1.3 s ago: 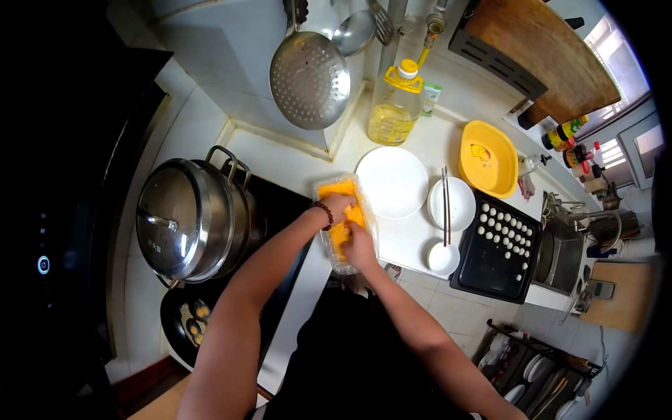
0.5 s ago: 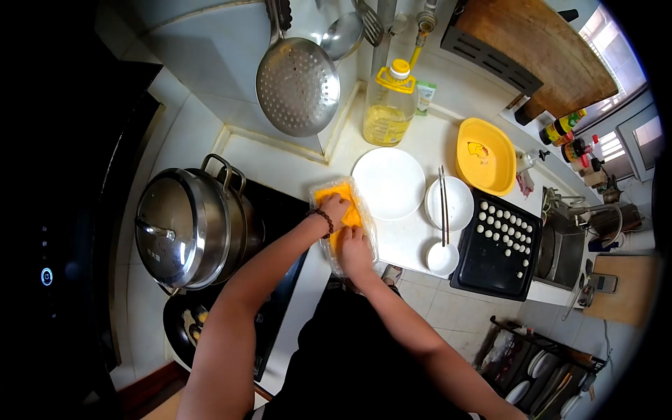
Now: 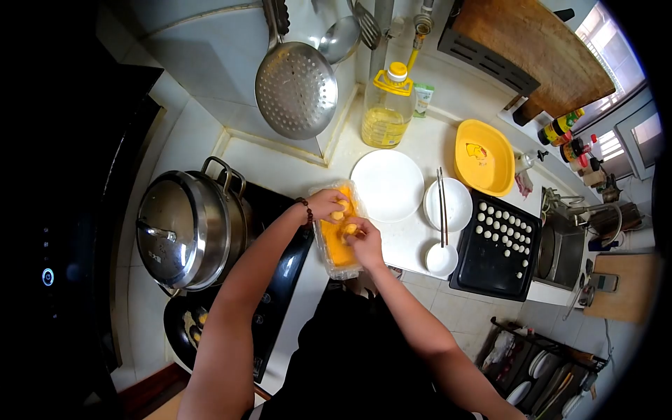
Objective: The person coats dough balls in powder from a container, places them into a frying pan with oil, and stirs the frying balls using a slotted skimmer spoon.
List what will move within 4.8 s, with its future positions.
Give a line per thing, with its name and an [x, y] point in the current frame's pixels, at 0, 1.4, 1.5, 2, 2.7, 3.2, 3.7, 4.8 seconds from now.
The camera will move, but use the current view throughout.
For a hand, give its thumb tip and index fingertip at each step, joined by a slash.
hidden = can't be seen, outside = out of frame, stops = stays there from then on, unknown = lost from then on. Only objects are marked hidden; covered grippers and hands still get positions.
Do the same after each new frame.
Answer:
small bunch of dough balls: [339, 211] [345, 238] [344, 239] [341, 245] [201, 370] [202, 352] hidden hidden
small bunch of dough balls: [350, 229] [357, 231] [359, 232] [360, 240] [201, 359] [200, 342] hidden hidden
left hand: [343, 210]/[346, 205] [351, 239]/[341, 233] [351, 236]/[343, 231] [346, 244]/[337, 237] [205, 371]/[197, 366] [210, 356]/[203, 351] [200, 344]/[197, 339] [331, 321]/[329, 314]
right hand: [345, 236]/[349, 223] [358, 237]/[351, 226] [359, 235]/[355, 225] [361, 238]/[355, 227] [200, 360]/[191, 353] [203, 343]/[196, 340] [199, 331]/[193, 329] [355, 304]/[350, 295]

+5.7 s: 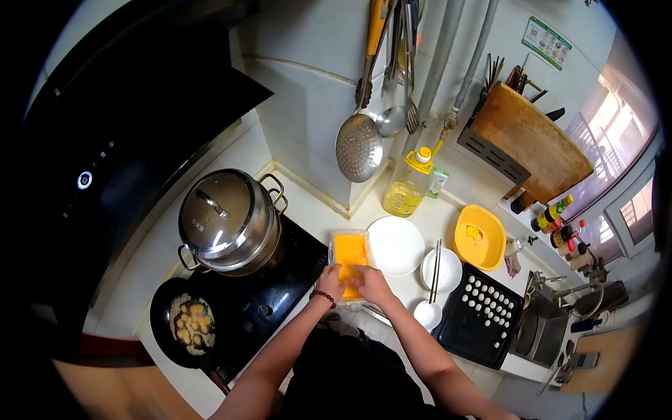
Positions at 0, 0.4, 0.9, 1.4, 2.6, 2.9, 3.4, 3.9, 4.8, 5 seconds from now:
pair of dough balls: hidden hidden hidden [484, 306] [476, 324] [470, 320] [364, 336] [349, 283] hidden hidden
pair of dough balls: hidden hidden hidden hidden [494, 329] [477, 314] [390, 314] [353, 254] [352, 261] hidden
left hand: [346, 282]/[340, 267] [381, 282]/[378, 270] [467, 326]/[468, 316] [477, 314]/[484, 303] [474, 326]/[476, 319] [474, 318]/[469, 313] [366, 334]/[359, 325] [355, 283]/[346, 276] [358, 281]/[355, 266] [352, 274]/[349, 262]
right hand: [355, 281]/[356, 268] [395, 284]/[400, 273] [486, 339]/[492, 334] [499, 342]/[512, 330] [493, 332]/[496, 325] [477, 316]/[476, 308] [391, 315]/[386, 305] [353, 257]/[352, 247] [363, 266]/[346, 258] [357, 257]/[344, 244]

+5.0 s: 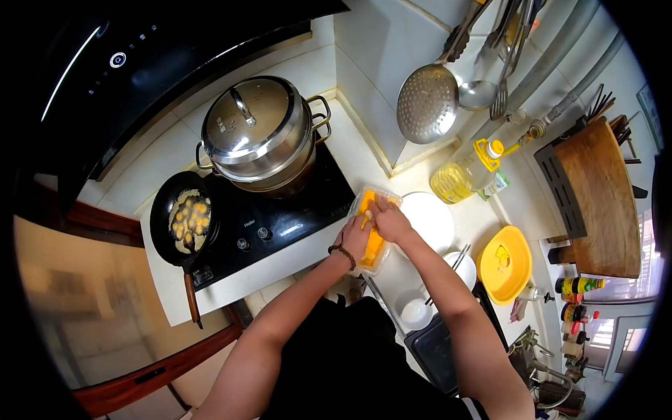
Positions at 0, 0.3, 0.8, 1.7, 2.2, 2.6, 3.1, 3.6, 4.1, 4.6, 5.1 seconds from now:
left hand: [365, 237]/[368, 223] [360, 240]/[366, 228] [362, 246]/[369, 226] [360, 234]/[364, 230] [357, 246]/[362, 240] [361, 254]/[363, 241] [360, 254]/[363, 241] [359, 249]/[363, 239] [361, 247]/[369, 241] [361, 245]/[367, 236] [361, 238]/[365, 233]
right hand: [379, 222]/[372, 202] [375, 224]/[368, 212] [375, 226]/[372, 210] [374, 231]/[372, 225] [370, 252]/[367, 236] [371, 245]/[368, 227] [375, 236]/[373, 223] [368, 242]/[365, 232] [373, 234]/[368, 225] [377, 232]/[369, 216] [379, 226]/[376, 223]

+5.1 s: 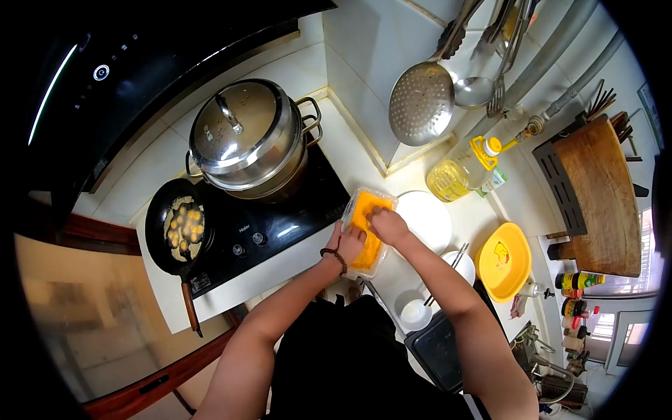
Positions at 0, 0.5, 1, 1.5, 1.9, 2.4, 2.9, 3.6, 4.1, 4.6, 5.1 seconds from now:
pair of dough balls: hidden hidden hidden hidden [361, 237] [352, 233] [265, 237] [167, 252] [161, 239] [165, 218] hidden
pair of dough balls: hidden hidden hidden [367, 220] [369, 217] [367, 210] [295, 222] [175, 245] [178, 230] hidden hidden
left hand: [357, 241]/[360, 236] [367, 250]/[371, 241] [363, 244]/[365, 239] [369, 246]/[371, 242] [366, 242]/[361, 231] [361, 236]/[357, 228] [267, 238]/[264, 229] [168, 254]/[165, 247] [163, 244]/[159, 237] [158, 216]/[159, 209] [187, 265]/[189, 259]
right hand: [374, 228]/[372, 225] [373, 228]/[369, 219] [373, 233]/[364, 224] [373, 224]/[364, 216] [374, 221]/[367, 212] [370, 215]/[368, 206] [296, 225]/[291, 213] [179, 243]/[174, 245] [181, 232]/[177, 231] [172, 205]/[168, 205] [190, 244]/[189, 236]

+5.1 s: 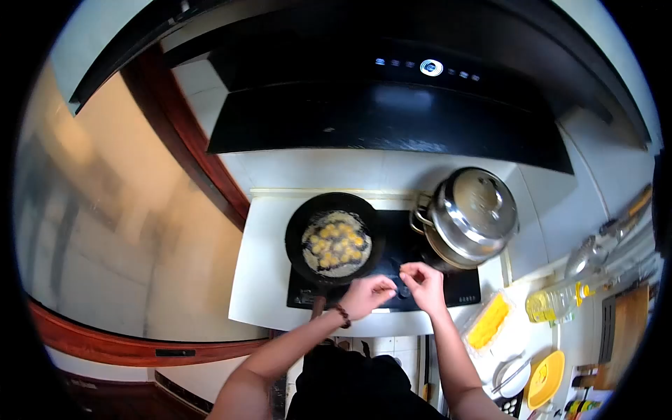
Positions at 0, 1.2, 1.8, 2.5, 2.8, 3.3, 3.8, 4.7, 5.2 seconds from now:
pair of dough balls: hidden hidden hidden hidden outside outside outside [487, 344] outside
white dough ball: hidden hidden hidden hidden hidden hidden outside [510, 358] outside
left hand: [393, 293]/[394, 288] outside/[500, 417] outside outside outside outside outside/[508, 416] [490, 343]/[490, 336] outside
right hand: [403, 276]/[404, 268] outside outside outside outside outside outside [506, 362]/[512, 355] outside

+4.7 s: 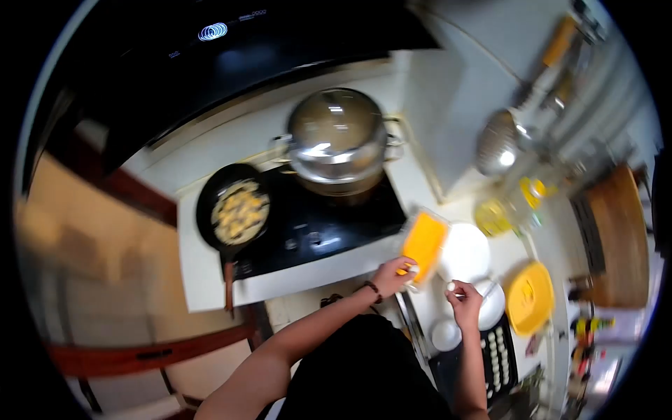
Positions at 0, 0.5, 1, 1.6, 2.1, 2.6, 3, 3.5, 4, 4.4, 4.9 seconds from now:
pair of dough balls: [412, 275] [476, 383] [475, 377] [478, 368] [431, 242] hidden hidden hidden hidden hidden hidden
white dough ball: [452, 287] [481, 390] [473, 390] [477, 371] [428, 263] hidden hidden hidden hidden hidden hidden
left hand: [414, 274]/[414, 265] [477, 386]/[481, 381] [468, 379]/[477, 378] [476, 373]/[483, 366] [428, 247]/[434, 239] [419, 241]/[428, 239] [418, 242]/[422, 241] stops
right hand: [448, 292]/[454, 283] [476, 391]/[482, 391] [468, 395]/[474, 392] [475, 374]/[479, 371] [428, 271]/[431, 258] [412, 266]/[414, 251] [416, 256]/[418, 256] [408, 266]/[412, 258] [410, 264]/[413, 260] [408, 267]/[413, 258] [413, 263]/[417, 257]

